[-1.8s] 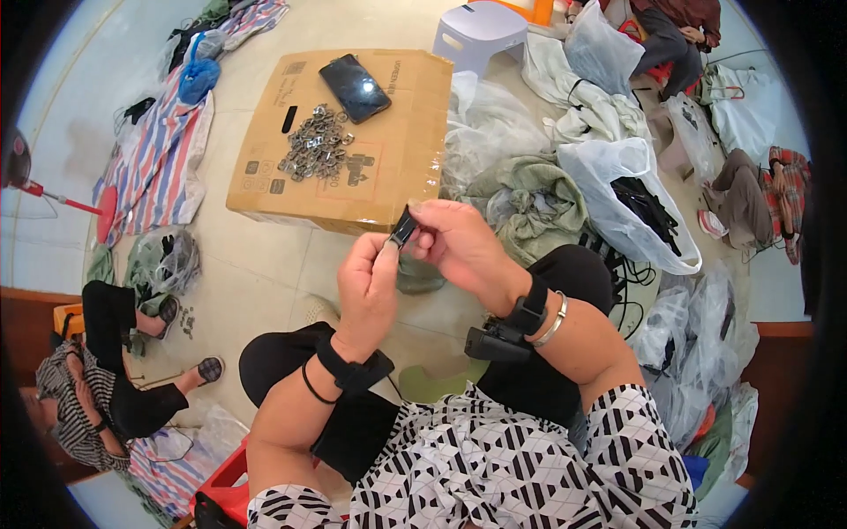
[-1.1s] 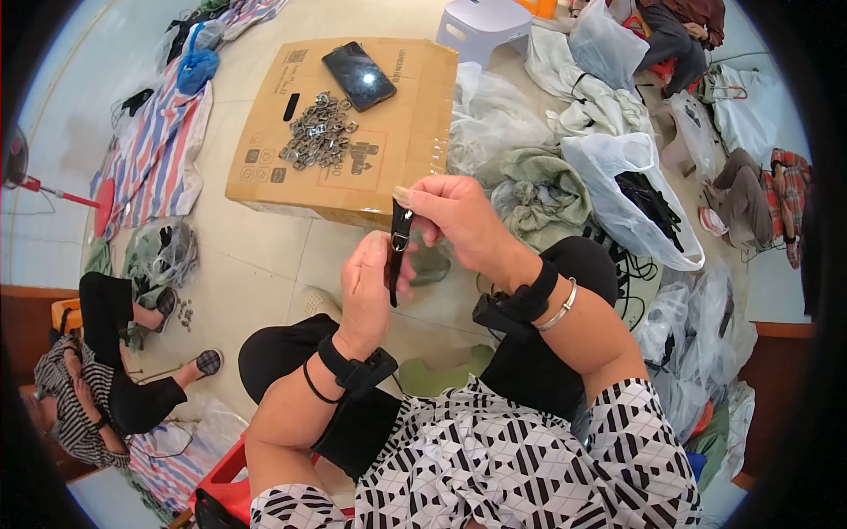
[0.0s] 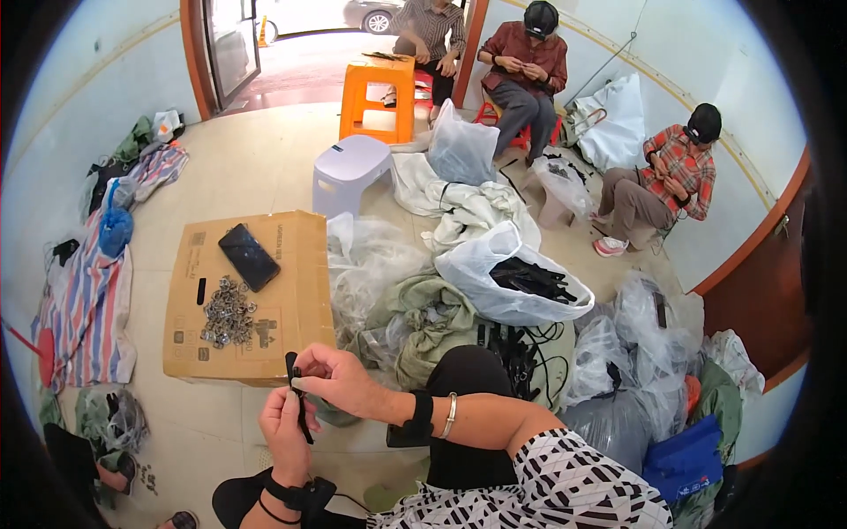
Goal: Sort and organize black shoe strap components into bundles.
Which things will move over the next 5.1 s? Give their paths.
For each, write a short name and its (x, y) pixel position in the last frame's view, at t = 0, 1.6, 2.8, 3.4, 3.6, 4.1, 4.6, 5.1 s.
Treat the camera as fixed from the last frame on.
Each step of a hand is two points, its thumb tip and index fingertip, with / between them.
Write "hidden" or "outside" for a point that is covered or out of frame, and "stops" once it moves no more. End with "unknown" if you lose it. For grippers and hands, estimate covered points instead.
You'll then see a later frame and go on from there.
black strap with metal buckle: (296, 390) (319, 356) (369, 441) (556, 388) (521, 374) (489, 367) hidden hidden
bundle of black shoe straps: hidden hidden hidden hidden hidden hidden (481, 359) (441, 339)
left hand: (288, 391)/(301, 395) (318, 379)/(325, 369) (342, 437)/(344, 398) (490, 319)/(493, 314) (480, 319)/(480, 319) (457, 324)/(456, 322) (497, 355)/(498, 363) (451, 328)/(459, 332)
right hand: (300, 381)/(298, 371) (325, 353)/(321, 355) (396, 462)/(391, 475) (550, 381)/(542, 389) (522, 374)/(515, 385) (484, 376)/(493, 374) (485, 367)/(476, 371) (515, 395)/(511, 399)

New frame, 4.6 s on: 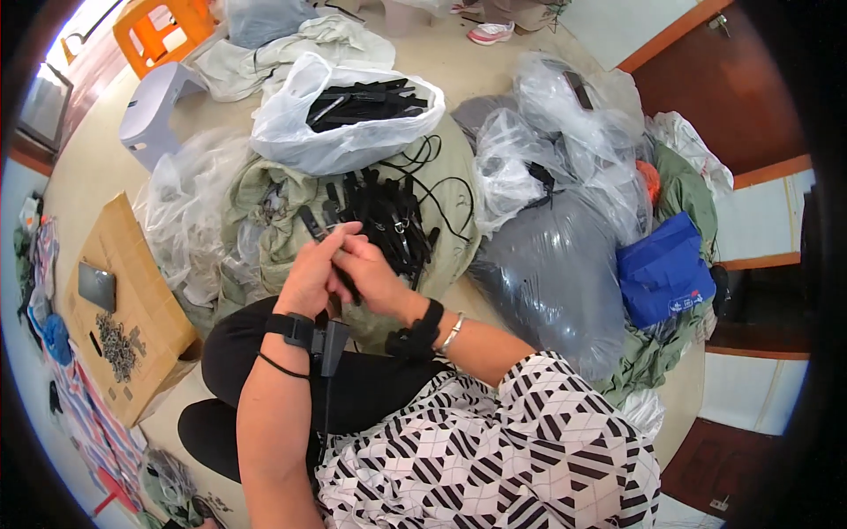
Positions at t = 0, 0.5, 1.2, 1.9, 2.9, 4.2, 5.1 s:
bundle of black shoe straps: (326, 238) (268, 241) (280, 233) (294, 227) (310, 224) (282, 222) (305, 216)
left hand: (340, 226)/(358, 229) (269, 222)/(288, 219) (293, 221)/(305, 215) (313, 224)/(329, 221) (322, 218)/(336, 226) (294, 218)/(317, 221) (316, 222)/(329, 222)
right hand: (333, 248)/(325, 257) (418, 245)/(418, 249) (401, 235)/(414, 232) (415, 210)/(417, 212) (341, 195)/(343, 207) (397, 219)/(408, 228) (329, 225)/(331, 218)

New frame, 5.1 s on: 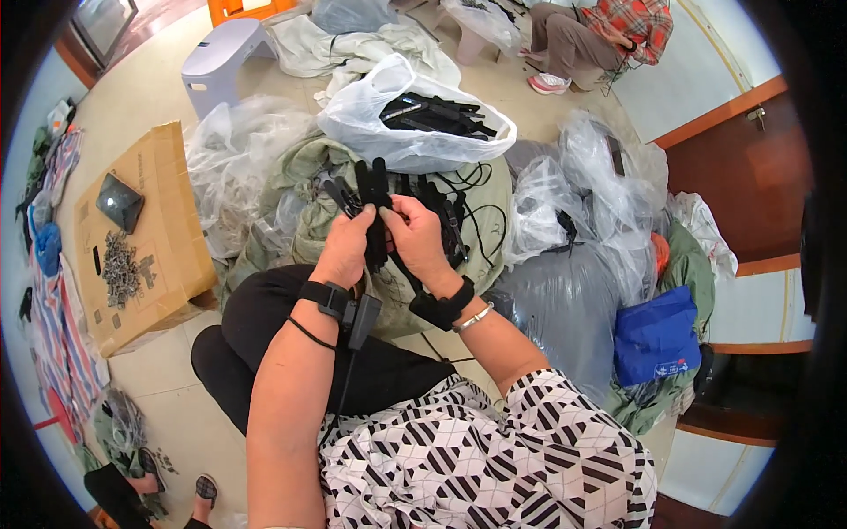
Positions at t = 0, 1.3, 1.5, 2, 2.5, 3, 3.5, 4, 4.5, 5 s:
bundle of black shoe straps: (363, 198) (325, 195) (328, 193) (332, 195) (347, 202) (347, 206) (325, 191) (327, 193) (319, 198) (328, 195)
left hand: (374, 206)/(384, 210) (347, 191)/(357, 191) (351, 193)/(367, 193) (359, 199)/(371, 199) (371, 206)/(383, 214) (383, 210)/(374, 234) (351, 189)/(361, 194) (352, 193)/(365, 196) (345, 196)/(356, 204) (352, 196)/(364, 202)
right hand: (383, 214)/(385, 208) (465, 246)/(473, 243) (458, 230)/(466, 231) (452, 227)/(458, 230) (428, 229)/(430, 239) (372, 233)/(369, 232) (442, 259)/(445, 267) (466, 255)/(467, 261) (436, 288)/(443, 296) (438, 293)/(448, 297)

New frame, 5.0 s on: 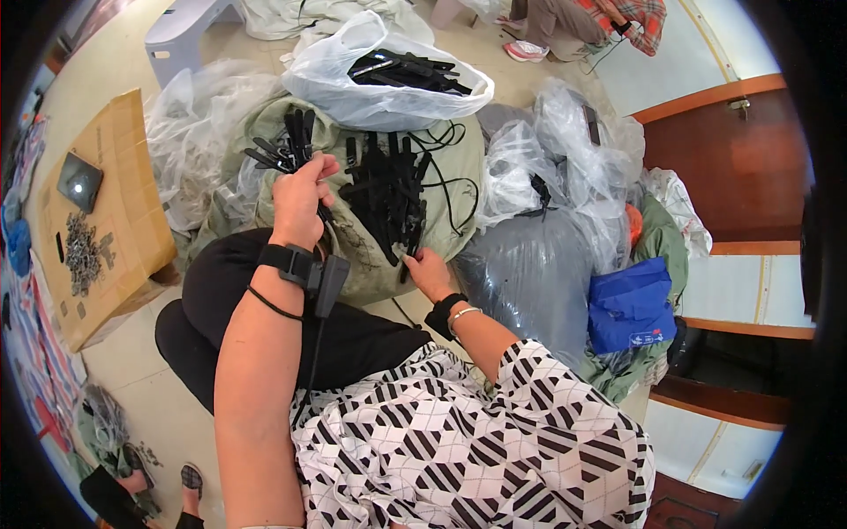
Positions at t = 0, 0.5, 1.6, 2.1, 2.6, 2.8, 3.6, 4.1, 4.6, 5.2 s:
bundle of black shoe straps: (292, 153) (301, 152) (324, 149) (286, 148) (292, 147) (297, 150) (279, 153) (276, 152) (298, 154) (314, 151)
left hand: (318, 153)/(332, 160) (326, 158)/(337, 164) (350, 157)/(362, 164) (313, 146)/(324, 154) (322, 145)/(334, 150) (329, 153)/(341, 162) (309, 151)/(317, 156) (302, 147)/(315, 155) (327, 158)/(337, 167) (348, 163)/(354, 172)
right hand: (409, 257)/(419, 261) (419, 246)/(421, 258) (356, 179)/(344, 200) (422, 181)/(420, 193) (414, 192)/(424, 200) (421, 196)/(429, 200) (372, 177)/(371, 167) (398, 202)/(404, 195) (432, 168)/(429, 171) (414, 189)/(413, 193)

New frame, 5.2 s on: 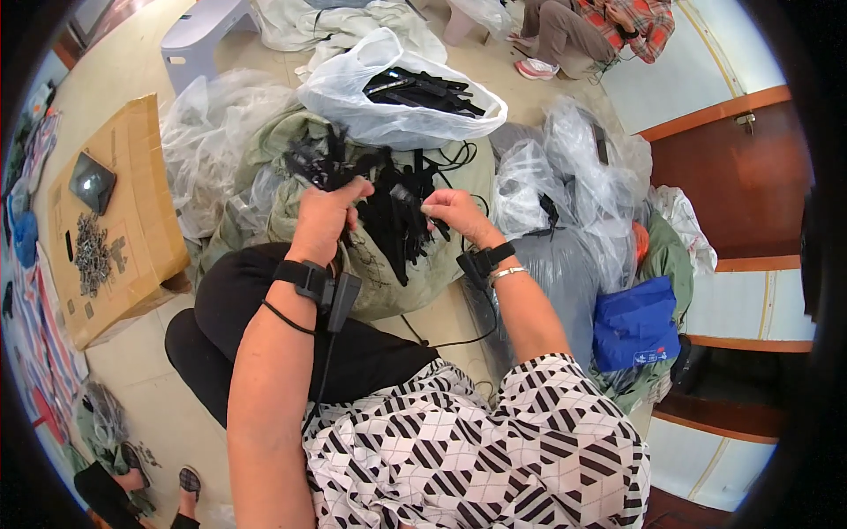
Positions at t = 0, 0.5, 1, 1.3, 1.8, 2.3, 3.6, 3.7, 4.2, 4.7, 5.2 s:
bundle of black shoe straps: (327, 169) (360, 176) (312, 168) (319, 172) (324, 175) (303, 167) (309, 169) (308, 169) (345, 183) (316, 165) (296, 159)
left hand: (361, 182)/(366, 191) (377, 198)/(378, 203) (341, 174)/(350, 176) (342, 178)/(349, 186) (352, 183)/(354, 202) (327, 170)/(335, 182) (335, 173)/(338, 185) (336, 173)/(338, 186) (372, 189)/(369, 210) (344, 171)/(351, 191) (332, 166)/(332, 169)
right hand: (424, 207)/(423, 211) (412, 165)/(398, 172) (410, 216)/(419, 211) (409, 207)/(411, 210) (354, 212)/(350, 201) (424, 221)/(433, 216) (424, 215)/(432, 210) (424, 219)/(431, 214) (364, 212)/(361, 206) (366, 212)/(348, 190) (391, 259)/(406, 264)

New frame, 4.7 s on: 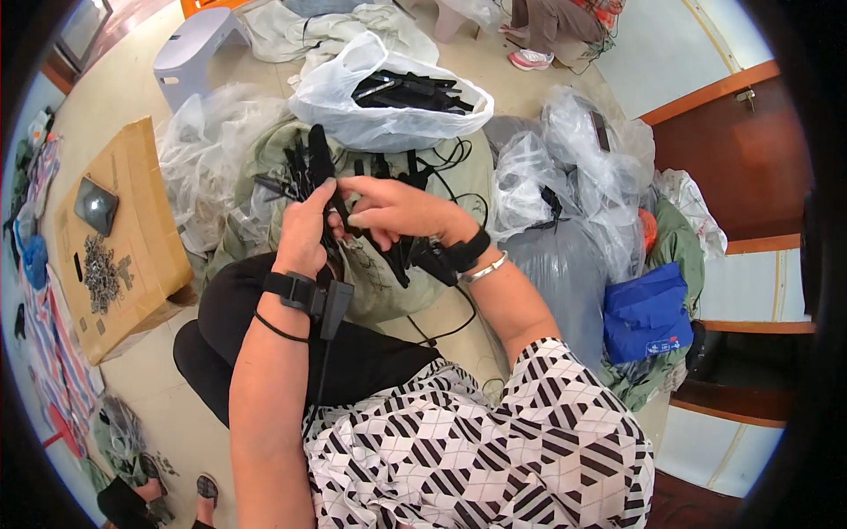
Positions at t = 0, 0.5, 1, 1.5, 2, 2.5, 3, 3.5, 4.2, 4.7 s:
bundle of black shoe straps: (306, 176) (287, 172) (290, 170) (291, 170) (333, 182) (316, 183) (289, 171) (288, 175) (297, 175) (297, 176)
left hand: (333, 180)/(342, 199) (321, 176)/(323, 178) (318, 170)/(325, 184) (316, 172)/(321, 185) (353, 189)/(361, 200) (339, 190)/(346, 205) (324, 175)/(329, 191) (318, 173)/(325, 185) (324, 177)/(330, 188) (326, 176)/(330, 192)
right hand: (356, 219)/(339, 198) (392, 262)/(408, 266) (416, 234)/(417, 236) (442, 233)/(442, 241) (380, 205)/(375, 200) (357, 209)/(350, 194) (415, 235)/(428, 238) (423, 240)/(423, 247) (396, 259)/(411, 257) (405, 254)/(412, 253)

